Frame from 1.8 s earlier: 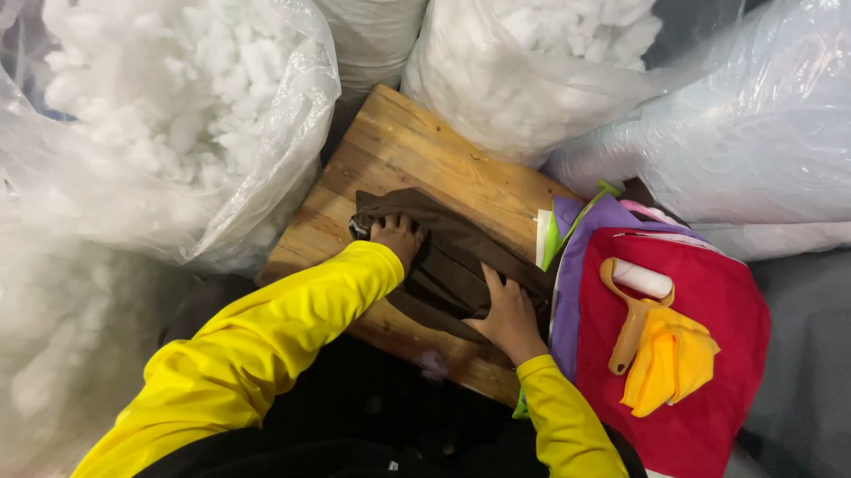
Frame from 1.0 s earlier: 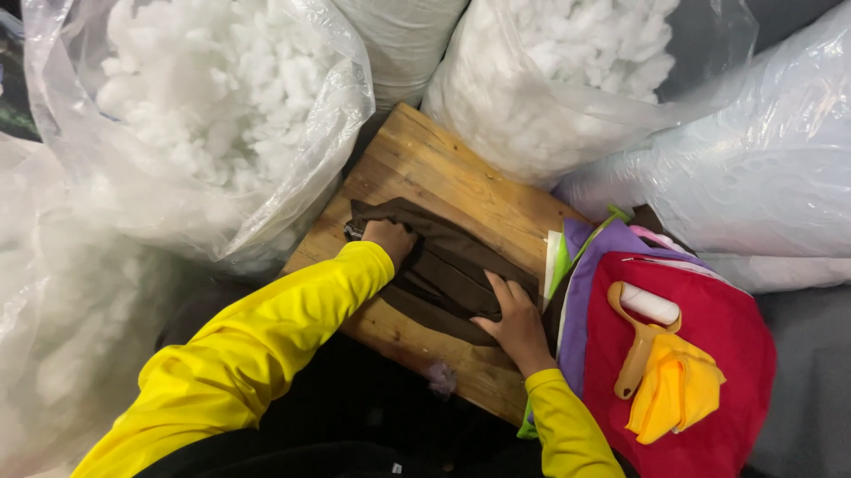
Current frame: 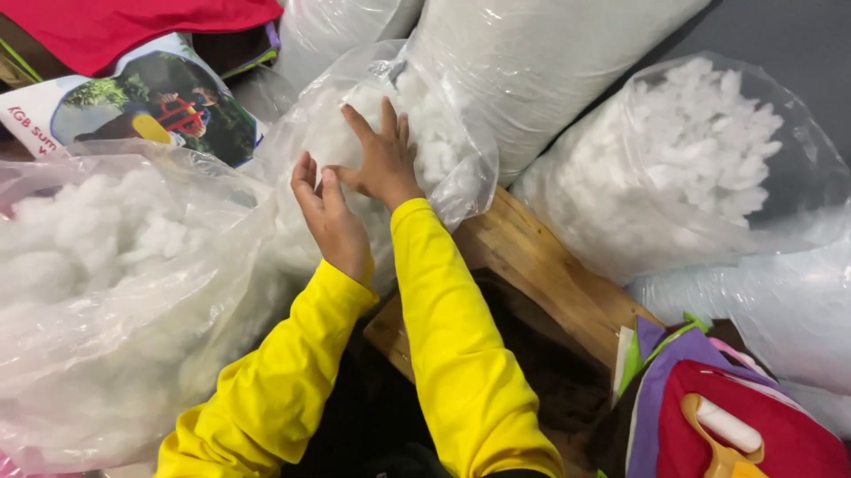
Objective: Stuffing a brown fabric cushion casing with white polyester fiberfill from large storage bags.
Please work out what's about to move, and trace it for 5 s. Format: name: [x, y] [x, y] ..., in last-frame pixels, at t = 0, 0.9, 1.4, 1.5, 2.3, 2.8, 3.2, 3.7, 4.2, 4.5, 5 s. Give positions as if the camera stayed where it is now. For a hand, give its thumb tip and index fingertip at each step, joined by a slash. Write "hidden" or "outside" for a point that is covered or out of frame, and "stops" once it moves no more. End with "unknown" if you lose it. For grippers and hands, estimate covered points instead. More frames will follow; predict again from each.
brown fabric cushion casing: [532, 343] [532, 343] [532, 343] [532, 343] [532, 343] [532, 343] [572, 347] [569, 348] [635, 365] [624, 376] [618, 373]
handful of white fiberfill: hidden [407, 184] [429, 207] [448, 210] [609, 374] [547, 337] [541, 353] [527, 354] [552, 353] [549, 362] [544, 359]
left hand: [321, 169]/[301, 154] [414, 186]/[395, 175] [356, 158]/[356, 184] [370, 174]/[359, 186] [594, 354]/[570, 311] [507, 361]/[533, 333] [487, 312]/[491, 309] [515, 338]/[519, 334] [484, 317]/[507, 304] [519, 350]/[542, 340] [513, 365]/[546, 346]
right hand: [334, 173]/[343, 110] [372, 226]/[376, 216] [455, 206]/[475, 169] [480, 207]/[493, 167] [573, 320]/[568, 306] [531, 337]/[550, 328] [575, 399]/[565, 387] [547, 385]/[548, 358] [596, 390]/[591, 369] [558, 386]/[553, 378] [539, 387]/[538, 374]

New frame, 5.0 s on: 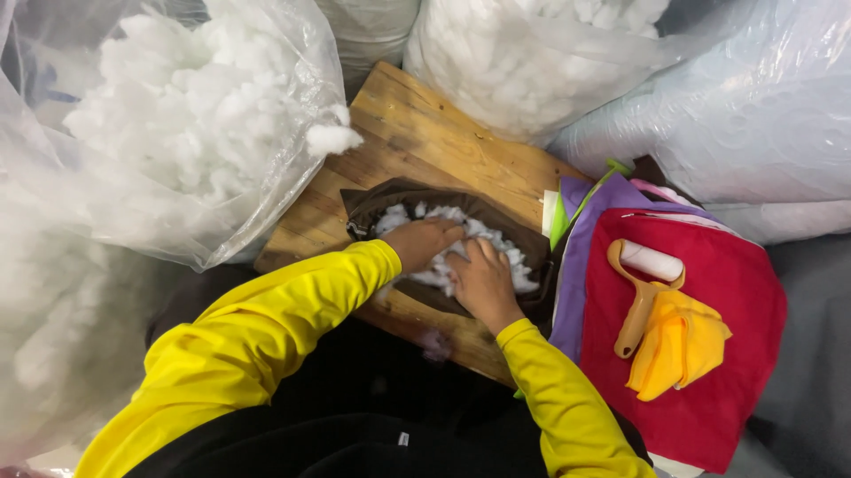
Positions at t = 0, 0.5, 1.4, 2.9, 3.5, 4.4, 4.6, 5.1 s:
brown fabric cushion casing: [449, 250] [438, 246] [450, 236] [466, 234] [453, 249] [427, 252] stops
handful of white fiberfill: [452, 247] [450, 248] [459, 236] [460, 218] [462, 256] [445, 259] stops
left hand: [430, 261]/[459, 233] [369, 243]/[427, 205] [443, 245]/[456, 219] [392, 183]/[390, 149] [415, 230]/[418, 227] [204, 160]/[140, 65] [203, 173]/[132, 75] [245, 176]/[126, 15]
right hand: [454, 277]/[451, 263] [511, 249]/[507, 243] [500, 256]/[500, 236] [597, 269]/[601, 257] [491, 312]/[495, 243] [309, 139]/[285, 112] [221, 168]/[156, 84] [198, 121]/[195, 94]

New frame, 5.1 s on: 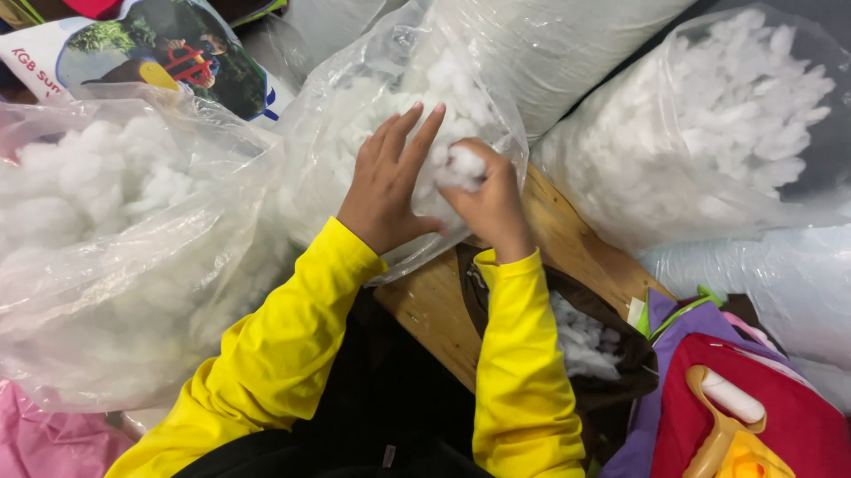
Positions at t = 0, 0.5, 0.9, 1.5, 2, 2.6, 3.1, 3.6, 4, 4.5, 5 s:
brown fabric cushion casing: [574, 332] [574, 332] [574, 332] [573, 327] [570, 322] [570, 322] [598, 321] [602, 324] [582, 330] [615, 322] [597, 329]
small handful of white fiberfill: [459, 167] [622, 291] [624, 330] [579, 324] [570, 324] hidden hidden hidden hidden hidden hidden
left hand: [444, 230]/[441, 108] [603, 318]/[661, 291] [604, 301]/[606, 300] [547, 296]/[546, 274] [540, 323]/[551, 311] [542, 349]/[571, 324] [571, 321]/[570, 302] [584, 295]/[584, 284] [504, 291]/[494, 252] [541, 251]/[525, 222] [524, 261]/[518, 232]
right hand: [432, 182]/[440, 163] [589, 337]/[619, 298] [614, 349]/[628, 337] [595, 349]/[600, 318] [567, 344]/[567, 321] [568, 366]/[570, 342] [630, 357]/[631, 349] [623, 358]/[630, 343] [659, 352]/[645, 346] [688, 370]/[700, 373] [693, 366]/[698, 365]

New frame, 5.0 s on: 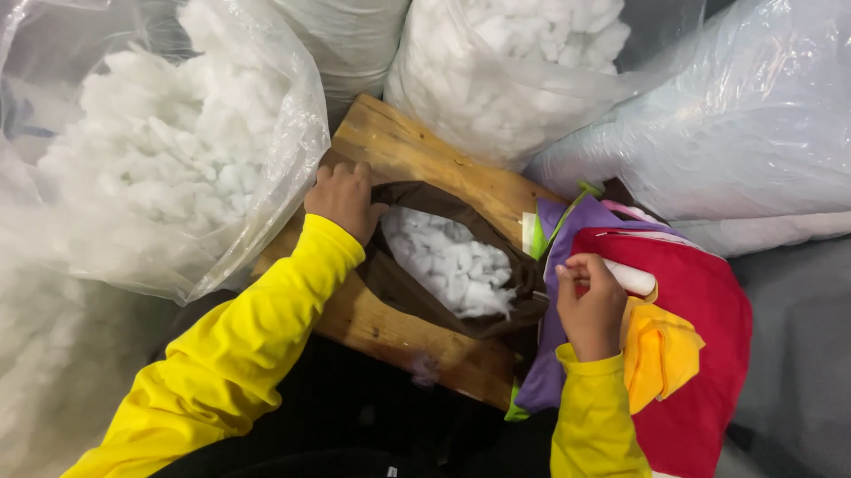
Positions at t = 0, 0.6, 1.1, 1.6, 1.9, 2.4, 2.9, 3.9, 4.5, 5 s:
brown fabric cushion casing: [449, 263] [447, 262] [445, 273] [437, 278] [441, 276] [452, 275] [454, 285] [453, 246] [446, 259] [457, 273]
left hand: [379, 212]/[362, 183] [417, 239]/[415, 238] [385, 241]/[401, 224] [394, 225]/[407, 211] [472, 307]/[496, 282] [450, 316]/[467, 303] [432, 241]/[421, 211] [333, 147]/[330, 160] [472, 289]/[462, 250] [472, 340]/[452, 316]
right hand: [562, 268]/[568, 265] [481, 312]/[479, 300] [446, 306]/[443, 293] [462, 289]/[449, 274] [552, 295]/[543, 294] [563, 286]/[564, 279] [565, 284]/[570, 283] [587, 315]/[570, 317] [535, 276]/[558, 256] [549, 265]/[568, 260]

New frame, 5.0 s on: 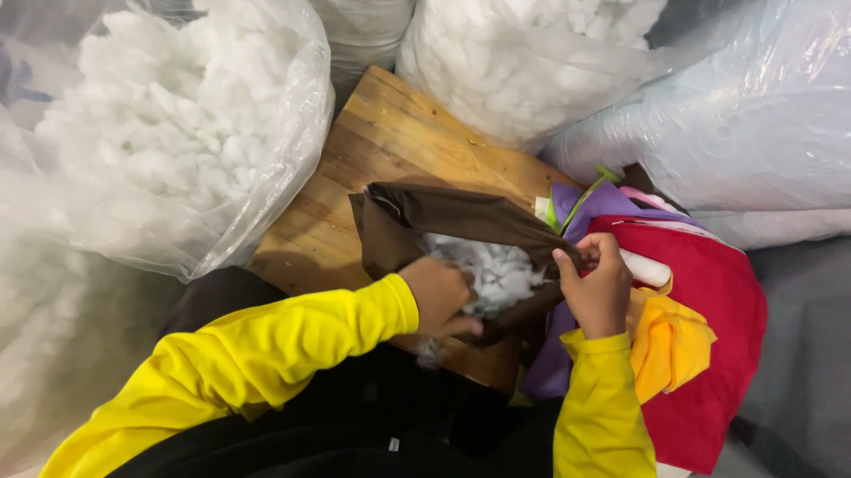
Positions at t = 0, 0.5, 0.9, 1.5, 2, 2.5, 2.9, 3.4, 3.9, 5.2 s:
brown fabric cushion casing: [465, 259] [458, 256] [438, 269] [439, 271] [439, 271] [439, 271] [439, 271] [439, 271] [439, 271] [450, 271]
large handful of white fiberfill: hidden hidden hidden hidden [200, 75] [215, 60] [480, 115] [510, 246] [494, 252] [440, 211]
left hand: [480, 328]/[459, 302] [429, 240]/[439, 237] [418, 237]/[418, 216] [121, 121]/[63, 68] [99, 96]/[43, 47] outside [171, 195]/[188, 76] [501, 277]/[493, 158] [480, 238]/[485, 197] [436, 169]/[413, 139]
right hand: [561, 253]/[581, 248] [480, 284]/[478, 249] [448, 275]/[447, 260] [188, 109]/outside [235, 123]/[210, 113] [220, 129]/[200, 74] [421, 196]/[429, 142] [468, 281]/[490, 225] [513, 270]/[515, 264] [521, 340]/[534, 335]

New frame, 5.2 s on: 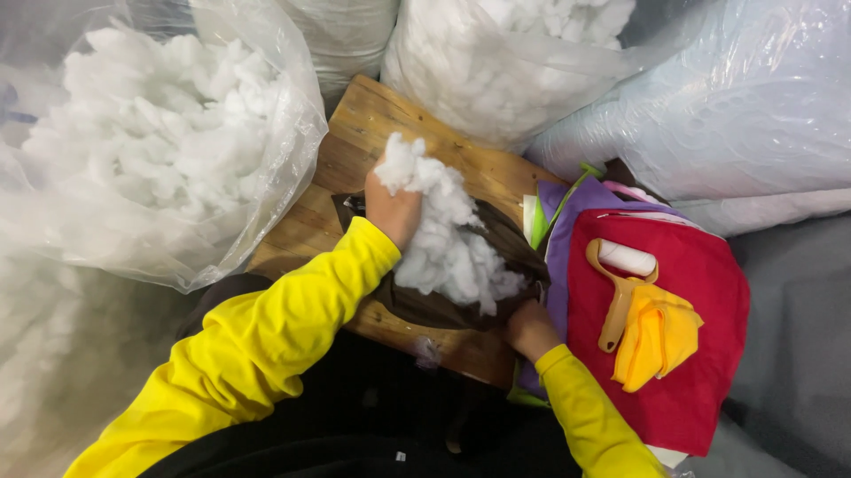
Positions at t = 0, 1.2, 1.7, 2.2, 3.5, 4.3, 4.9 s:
large handful of white fiberfill: [432, 206] [446, 196] [459, 222] [456, 206] [445, 204] [455, 216] [481, 253]
left hand: [426, 164]/[403, 137] [441, 164]/[425, 142] [450, 208]/[455, 169] [446, 166]/[438, 141] [448, 194]/[445, 143] [497, 250]/[496, 190] [484, 271]/[490, 237]
right hand: [518, 328]/[531, 323] [418, 286]/[479, 220] [497, 259]/[492, 227] [455, 266]/[501, 214] [477, 257]/[483, 216] [488, 241]/[484, 238] [512, 252]/[531, 236]

